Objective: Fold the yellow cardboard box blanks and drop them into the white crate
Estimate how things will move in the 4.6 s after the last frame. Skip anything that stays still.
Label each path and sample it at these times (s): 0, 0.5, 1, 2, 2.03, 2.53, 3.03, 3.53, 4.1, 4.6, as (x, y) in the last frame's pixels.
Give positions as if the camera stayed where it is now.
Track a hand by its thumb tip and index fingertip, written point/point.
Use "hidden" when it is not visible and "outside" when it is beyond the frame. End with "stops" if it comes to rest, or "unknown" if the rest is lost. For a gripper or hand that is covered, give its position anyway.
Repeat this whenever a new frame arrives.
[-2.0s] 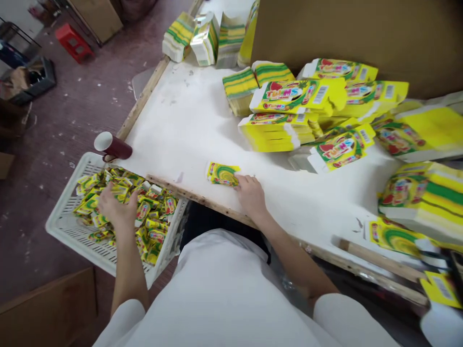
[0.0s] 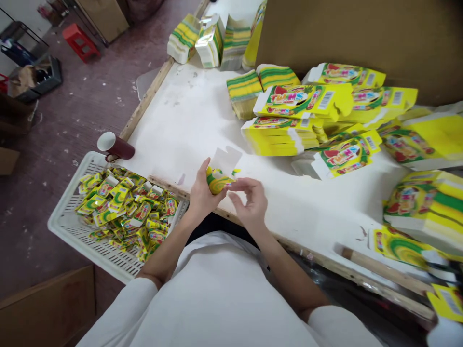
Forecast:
small yellow cardboard box: (218, 179) (217, 189) (220, 195) (218, 186) (218, 186) (220, 183) (220, 184) (216, 182) (217, 186) (96, 191)
left hand: (225, 190)/(207, 160) (224, 198)/(213, 170) (220, 202)/(224, 183) (218, 197)/(216, 178) (218, 196)/(216, 177) (221, 192)/(211, 173) (214, 186)/(204, 174) (210, 188)/(204, 177) (214, 193)/(209, 182) (103, 192)/(72, 191)
right hand: (231, 189)/(237, 180) (240, 186)/(229, 189) (226, 187)/(214, 183) (228, 196)/(219, 189) (228, 195)/(219, 188) (231, 189)/(224, 183) (230, 194)/(225, 185) (224, 190)/(225, 166) (219, 192)/(225, 169) (234, 185)/(232, 178)

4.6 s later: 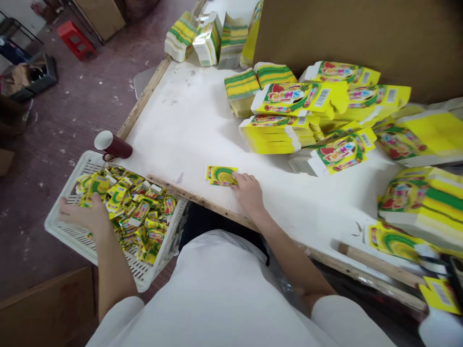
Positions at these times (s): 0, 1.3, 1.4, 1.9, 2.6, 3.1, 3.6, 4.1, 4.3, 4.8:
small yellow cardboard box: (222, 176) (204, 176) (207, 179) (204, 195) (203, 191) (221, 202) (219, 199) (218, 210) (220, 214) (233, 220)
left hand: (101, 190)/(69, 189) (192, 169)/(198, 167) (190, 170)/(196, 163) (216, 194)/(205, 169) (217, 193)/(209, 175) (218, 202)/(222, 185) (222, 202)/(216, 181) (220, 205)/(215, 183) (222, 211)/(217, 188) (229, 217)/(229, 197)
right hand: (232, 182)/(230, 175) (214, 183)/(215, 185) (217, 183)/(216, 184) (222, 188)/(214, 180) (225, 178)/(220, 182) (217, 190)/(216, 182) (219, 204)/(216, 179) (220, 208)/(214, 189) (224, 209)/(217, 203) (232, 216)/(226, 204)

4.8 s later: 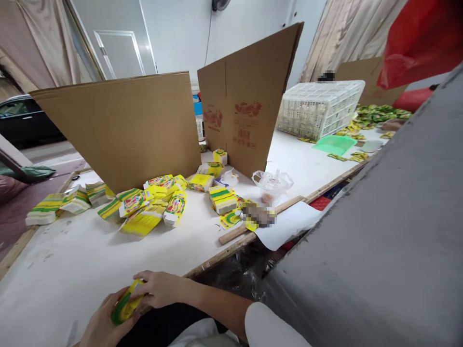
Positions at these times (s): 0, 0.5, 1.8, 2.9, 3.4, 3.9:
small yellow cardboard box: (127, 303) (143, 304) outside hidden hidden hidden
thick stack of yellow box blanks: (223, 200) (223, 200) (223, 200) (223, 200) (218, 201) (185, 209)
left hand: (134, 307)/(131, 290) (150, 312)/(147, 290) outside unknown
right hand: (136, 304)/(129, 299) (150, 310)/(147, 301) (165, 311)/(161, 302) (192, 232)/(192, 225) (210, 204)/(222, 190) (181, 219)/(191, 194)

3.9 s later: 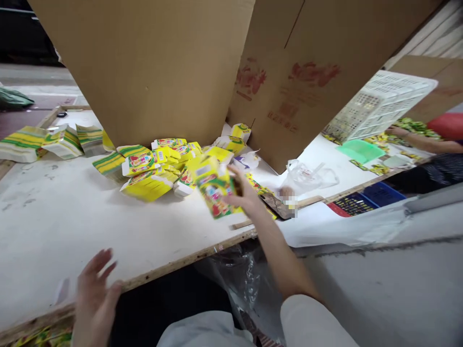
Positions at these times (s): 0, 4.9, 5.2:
thick stack of yellow box blanks: (215, 183) (94, 287) (99, 265)

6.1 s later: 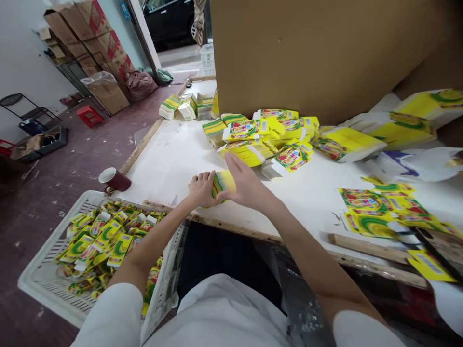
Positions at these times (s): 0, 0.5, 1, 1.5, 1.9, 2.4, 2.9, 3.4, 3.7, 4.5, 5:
thick stack of yellow box blanks: (222, 184) (216, 187) (207, 194) (210, 202) (212, 190) (218, 190) (218, 189) (212, 187) (211, 186) (217, 184) (218, 184)
left hand: (220, 202)/(216, 172) (221, 203)/(215, 171) (210, 173)/(208, 169) (207, 186)/(208, 178) (216, 199)/(219, 179) (216, 205)/(217, 177) (220, 204)/(218, 175) (208, 206)/(198, 173) (210, 200)/(196, 172) (219, 199)/(212, 174) (220, 199)/(212, 174)
right hand: (215, 193)/(221, 156) (215, 204)/(212, 167) (219, 202)/(215, 179) (229, 198)/(217, 191) (227, 203)/(225, 189) (243, 184)/(238, 183) (223, 204)/(228, 175) (220, 200)/(225, 172) (219, 196)/(224, 171) (225, 196)/(229, 172) (237, 196)/(229, 190)

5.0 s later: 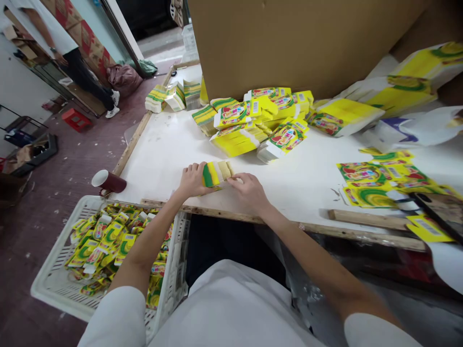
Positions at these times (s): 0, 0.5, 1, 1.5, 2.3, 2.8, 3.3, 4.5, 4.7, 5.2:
left hand: (216, 189)/(206, 165) (216, 189)/(206, 165) (215, 190)/(205, 165) (215, 186)/(201, 166) (213, 187)/(200, 170) (213, 184)/(200, 170) (213, 184)/(200, 170) (210, 180)/(196, 169) stops
right hand: (234, 184)/(225, 179) (234, 185)/(226, 182) (231, 184)/(228, 186) (223, 180)/(225, 182) (226, 191)/(224, 194) (232, 190)/(226, 186) (229, 188)/(228, 190) (229, 198)/(224, 199) (228, 181)/(219, 178) (219, 179)/(218, 176)

